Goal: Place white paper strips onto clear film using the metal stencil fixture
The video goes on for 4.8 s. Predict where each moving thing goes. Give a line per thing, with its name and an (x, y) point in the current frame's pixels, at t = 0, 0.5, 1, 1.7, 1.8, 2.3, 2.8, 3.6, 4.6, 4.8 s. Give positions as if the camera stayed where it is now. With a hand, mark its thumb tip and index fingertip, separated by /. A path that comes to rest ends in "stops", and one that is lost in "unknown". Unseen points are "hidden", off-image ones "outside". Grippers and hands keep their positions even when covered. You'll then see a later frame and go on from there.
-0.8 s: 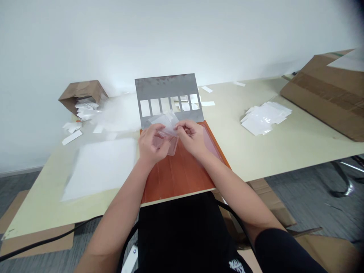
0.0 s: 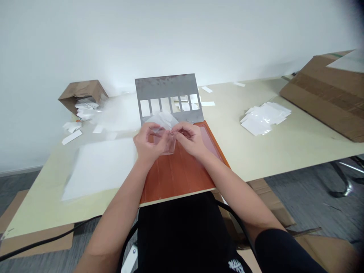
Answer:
large clear film sheet: (163, 133) (162, 132) (167, 139) (151, 150) (147, 152) (146, 146) (112, 115) (93, 100) (120, 115) (120, 115)
small frosted film piece: (169, 124) (168, 123) (181, 125) (179, 134) (179, 134) (185, 146) (189, 148) (190, 148) (179, 118) (179, 118)
left hand: (167, 132)/(160, 129) (165, 132)/(157, 128) (161, 135)/(156, 128) (126, 145)/(140, 134) (121, 145)/(137, 134) (104, 142)/(118, 129) (117, 121)/(111, 111) (112, 118)/(89, 107) (167, 135)/(162, 114) (168, 136)/(160, 115)
right hand: (175, 134)/(173, 136) (173, 131)/(176, 132) (188, 118)/(188, 120) (185, 129)/(186, 122) (185, 130)/(186, 123) (186, 131)/(184, 126) (180, 135)/(180, 136) (182, 136)/(181, 136) (171, 131)/(164, 124) (171, 131)/(163, 123)

